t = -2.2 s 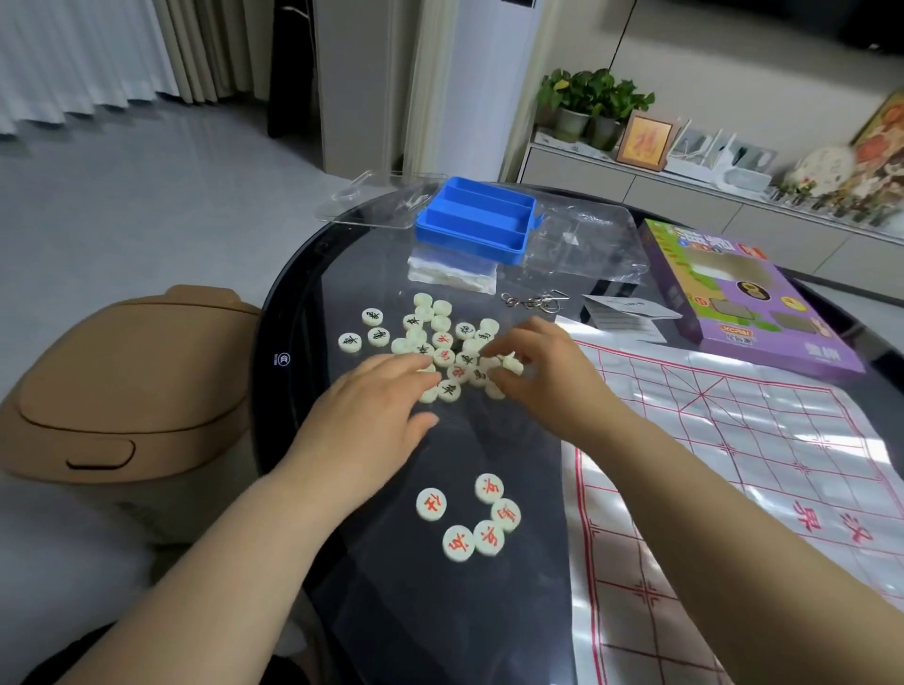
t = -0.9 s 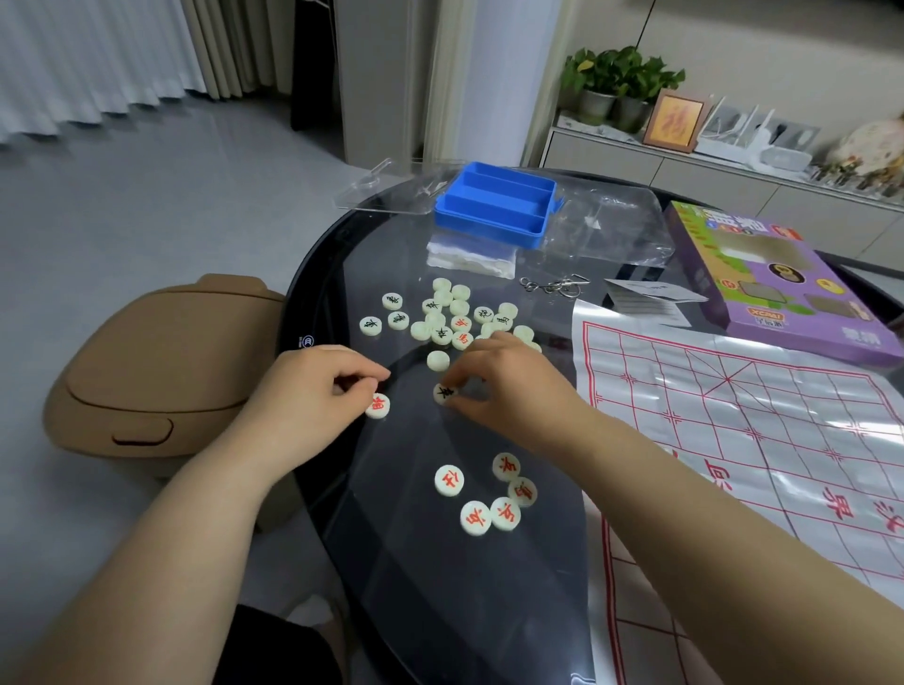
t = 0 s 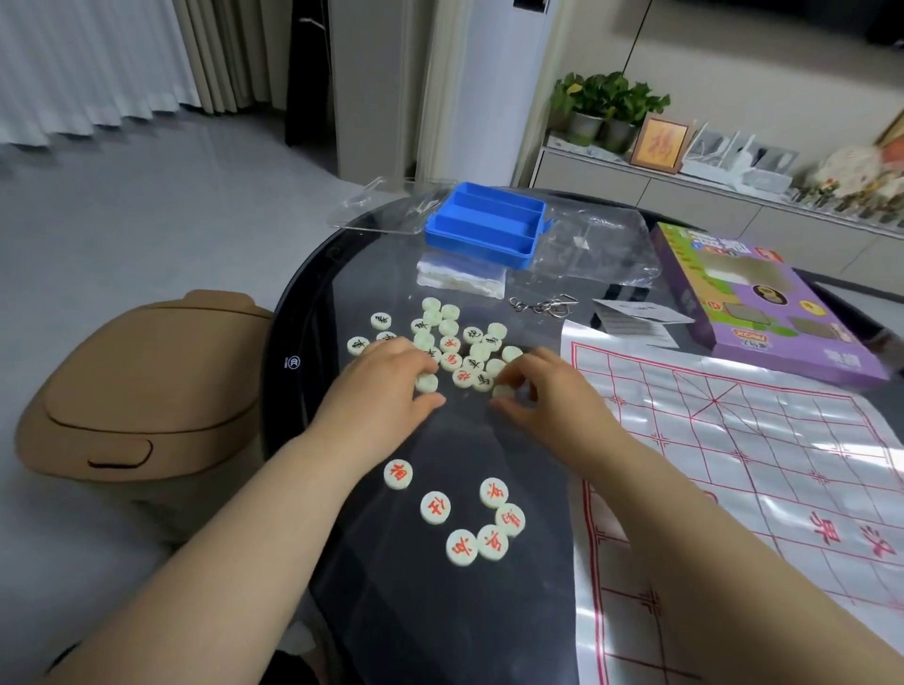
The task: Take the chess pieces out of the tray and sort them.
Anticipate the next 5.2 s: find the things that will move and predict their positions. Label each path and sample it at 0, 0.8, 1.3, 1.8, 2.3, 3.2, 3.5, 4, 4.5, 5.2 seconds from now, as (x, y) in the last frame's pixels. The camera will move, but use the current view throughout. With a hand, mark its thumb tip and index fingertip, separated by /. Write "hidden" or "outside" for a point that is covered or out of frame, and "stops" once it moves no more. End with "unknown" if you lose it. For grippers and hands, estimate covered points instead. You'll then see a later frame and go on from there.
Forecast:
red chariot chess piece: (427, 381) (412, 425) (432, 490) stops
red elephant chess piece: (503, 393) (508, 412) (494, 463) stops
red horse chess piece: (451, 360) (451, 360) (451, 360) (464, 376) (481, 437) (469, 459) stops
red soldier chess piece: hidden (451, 344) (451, 344) (451, 344) (451, 344) (451, 344) (451, 344) (451, 344) (451, 344) (453, 364)
left hand: (448, 381)/(443, 349) (409, 392)/(423, 386) (450, 461)/(465, 451) (429, 359)/(439, 341) (470, 379)/(507, 363) (422, 397)/(419, 408) (376, 384)/(373, 386) (381, 371)/(392, 338) (413, 389)/(428, 339) (425, 341)/(428, 308)
right hand: (490, 389)/(490, 373) (518, 380)/(504, 372) (482, 442)/(471, 425) (459, 382)/(457, 360) (498, 440)/(486, 442) (491, 397)/(480, 375) (481, 393)/(472, 386) (505, 349)/(476, 331) (464, 384)/(411, 358) (446, 349)/(437, 339)

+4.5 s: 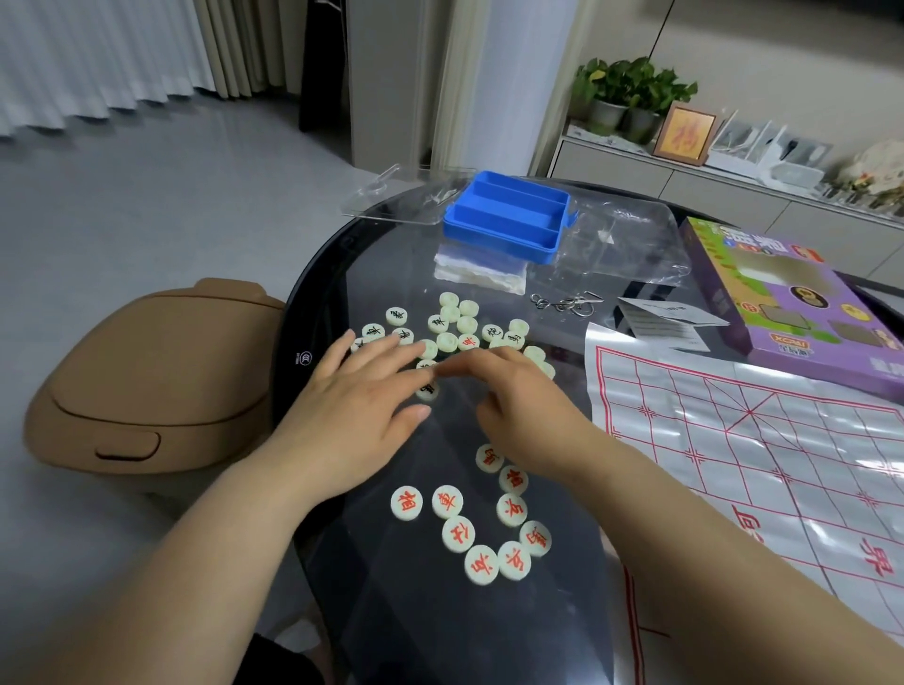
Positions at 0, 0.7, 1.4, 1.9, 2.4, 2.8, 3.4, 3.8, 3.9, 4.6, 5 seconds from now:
red soldier chess piece: (469, 342) (471, 364) (498, 452) stops
black advisor chess piece: hidden (426, 344) (438, 388) (418, 419) (415, 417) (390, 383) hidden hidden hidden hidden hidden
black-lettered chess piece: hidden hidden (459, 346) (458, 358) (466, 385) (443, 386) (436, 374) (436, 374) (436, 374) (436, 374) hidden
black chariot chess piece: hidden hidden hidden hidden hidden hidden (513, 394) (519, 384) (525, 378) (486, 402) (467, 398)
left hand: (431, 393)/(446, 337) (442, 340)/(446, 304) (428, 362)/(446, 332) (419, 385)/(427, 395) (444, 417)/(440, 396) (393, 391)/(406, 360) (420, 358)/(406, 294) (426, 380)/(440, 341) (429, 383)/(448, 351) (441, 393)/(456, 361) (477, 354)/(487, 331)
right hand: (484, 387)/(428, 357) (465, 349)/(455, 338) (494, 358)/(466, 340) (455, 344)/(463, 346) (481, 360)/(461, 355) (438, 379)/(433, 361) (517, 401)/(497, 364) (514, 367)/(510, 358) (523, 363)/(517, 358) (475, 387)/(467, 372) (541, 356)/(548, 337)

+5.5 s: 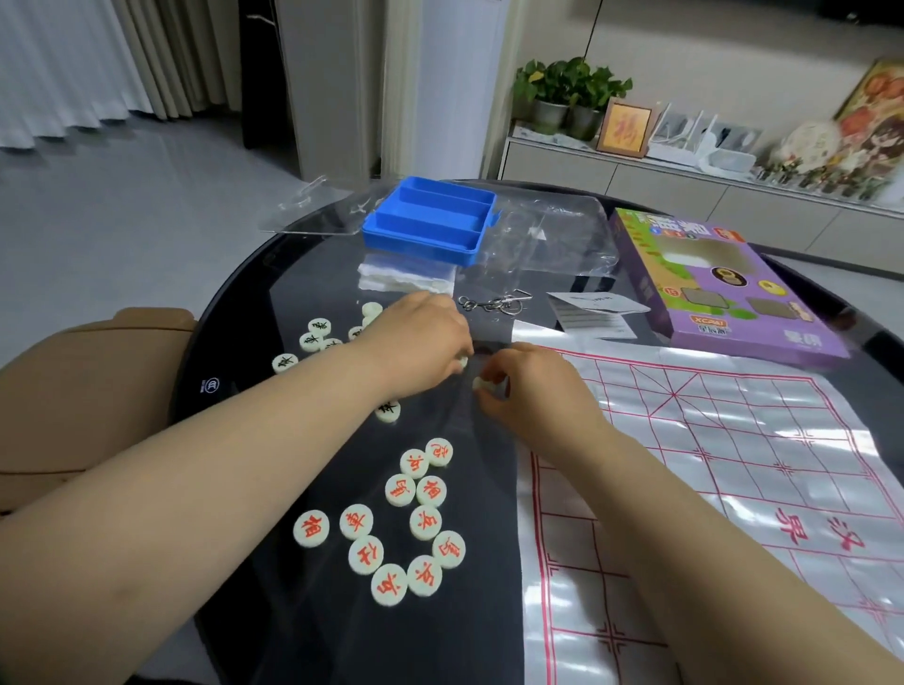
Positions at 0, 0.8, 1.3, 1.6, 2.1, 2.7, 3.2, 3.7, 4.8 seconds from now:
black advisor chess piece: (482, 384) (481, 391) (406, 401) stops
red soldier chess piece: hidden hidden hidden hidden (469, 358) (466, 395) (459, 404) (452, 478) (452, 485)
red cannon chess piece: hidden hidden hidden hidden hidden (404, 357) (349, 442) (358, 501) (365, 508)
left hand: (475, 352)/(480, 341) (356, 377)/(375, 355) (335, 386)/(342, 370) (412, 346)/(430, 333) (413, 338)/(414, 340) (405, 341)/(414, 333) (354, 425)/(380, 418) (358, 483)/(382, 464) (382, 322)/(381, 299)
right hand: (477, 366)/(478, 360) (469, 383)/(470, 376) (414, 366)/(408, 353) (460, 335)/(421, 320) (473, 347)/(456, 331) (463, 385)/(452, 366) (454, 394)/(435, 371) (435, 477)/(416, 449) (426, 338)/(420, 334)

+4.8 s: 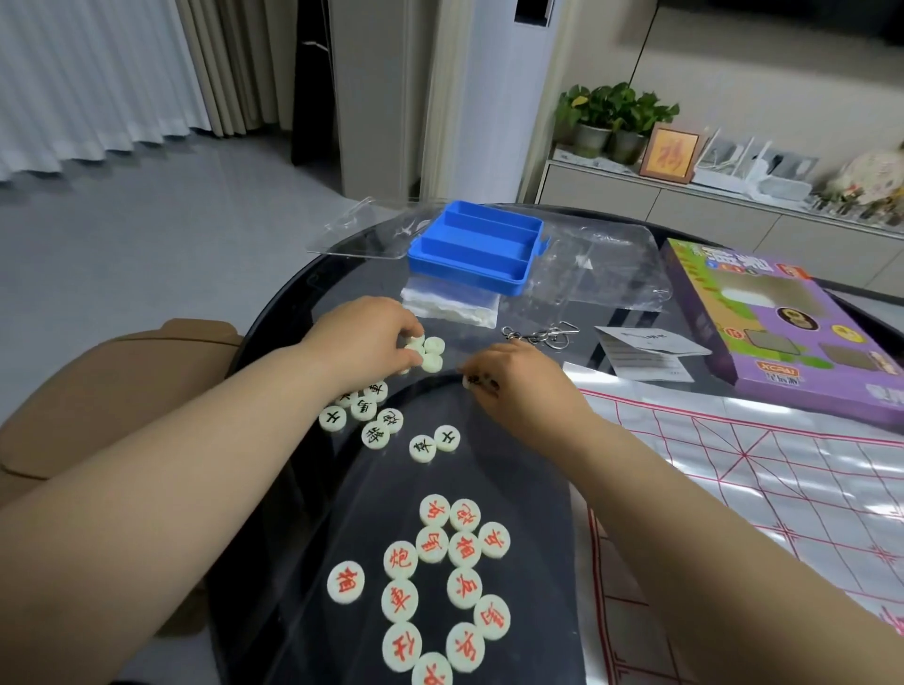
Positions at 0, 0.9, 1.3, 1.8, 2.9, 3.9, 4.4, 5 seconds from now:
red-lettered chess piece: hidden hidden hidden (441, 400) (486, 500) (486, 500) (486, 500) (486, 538)
black-lettered chess piece: hidden hidden (374, 378) (361, 460) (358, 454) stops
red general chess piece: hidden (414, 340) (414, 340) (414, 340) (414, 340) (400, 366) (357, 490) hidden
red advisor chess piece: hidden (435, 346) (435, 346) (435, 346) (435, 346) (469, 385) (500, 470) hidden
left hand: (423, 351)/(423, 326) (411, 313)/(430, 299) (372, 385)/(387, 371) (370, 450)/(368, 452) (401, 367)/(404, 351) (404, 358)/(420, 340) (354, 461)/(380, 437) (492, 611)/(458, 464)
right hand: (469, 371)/(461, 365) (459, 352)/(461, 362) (455, 358)/(446, 357) (423, 386)/(412, 380) (468, 396)/(453, 385) (461, 385)/(457, 386) (499, 453)/(477, 436) (503, 526)/(463, 473)

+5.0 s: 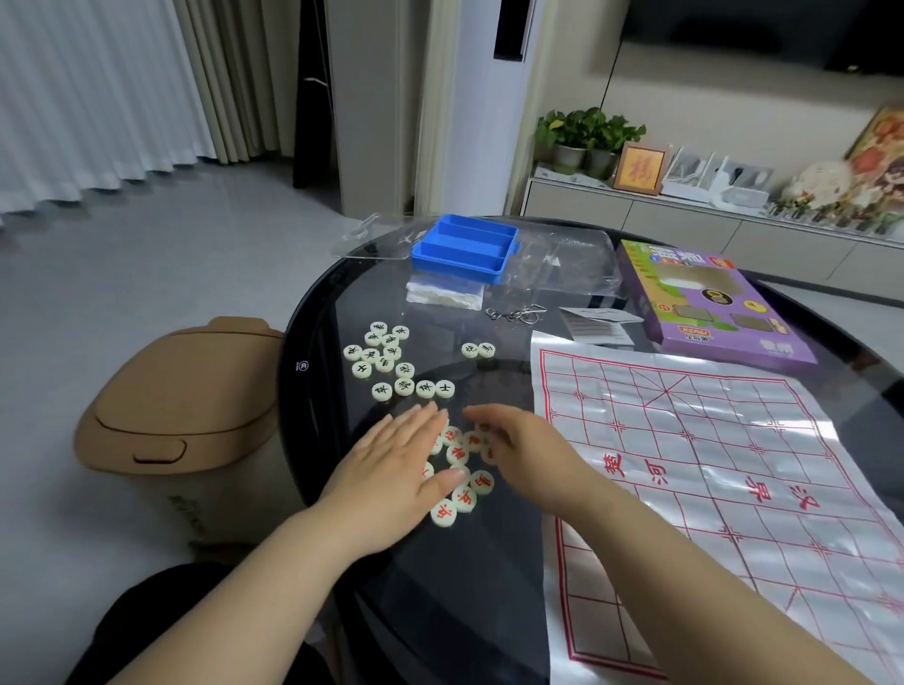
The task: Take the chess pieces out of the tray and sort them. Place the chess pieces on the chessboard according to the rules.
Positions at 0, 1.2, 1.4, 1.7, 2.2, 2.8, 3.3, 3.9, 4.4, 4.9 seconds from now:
left hand: (475, 460)/(452, 388) (469, 365)/(467, 310) (478, 364)/(463, 302) (421, 383)/(422, 346) (426, 493)/(413, 420) (484, 545)/(439, 395) (476, 512)/(435, 395) (605, 603)/(593, 511) (546, 601)/(522, 569) (489, 561)/(430, 494)
right hand: (483, 426)/(456, 398) (469, 354)/(461, 331) (471, 341)/(465, 330) (504, 383)/(497, 348) (499, 488)/(509, 416) (480, 494)/(466, 408) (476, 449)/(463, 429) (582, 480)/(566, 467) (623, 501)/(598, 471) (437, 443)/(412, 395)

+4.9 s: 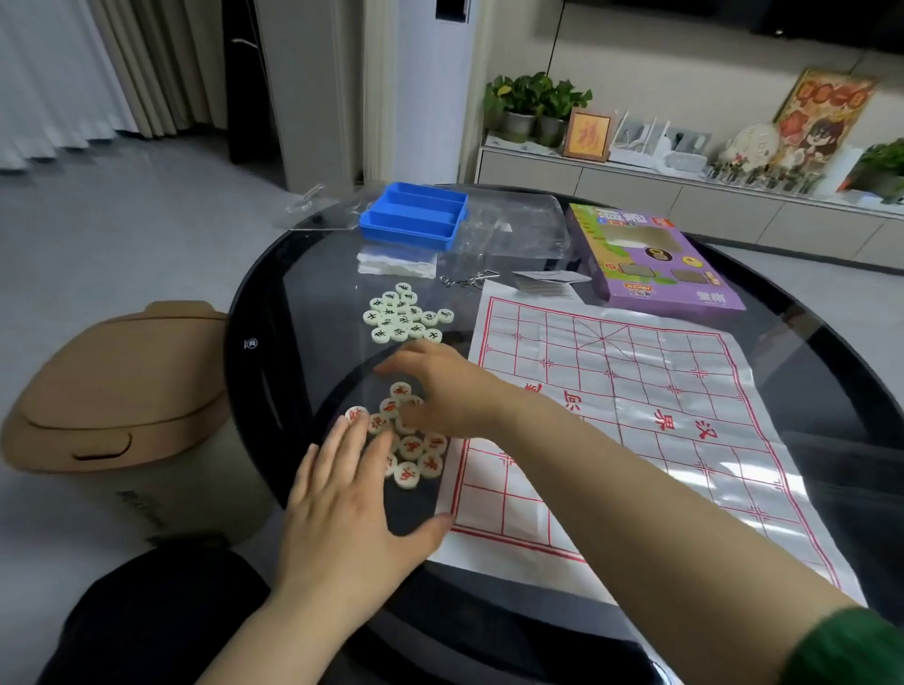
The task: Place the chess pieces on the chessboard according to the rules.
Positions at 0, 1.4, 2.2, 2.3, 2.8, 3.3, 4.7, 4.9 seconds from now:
left hand: (452, 512)/(393, 458) (446, 503)/(391, 450) (419, 501)/(387, 418) (413, 487)/(388, 428) (448, 512)/(401, 451) (446, 521)/(394, 391) (441, 462)/(434, 385) (434, 459)/(448, 405)
right hand: (396, 408)/(368, 363) (452, 373)/(434, 361) (405, 418)/(386, 373) (410, 411)/(392, 380) (419, 394)/(398, 382) (514, 426)/(496, 416) (435, 436)/(428, 408) (558, 436)/(551, 411)

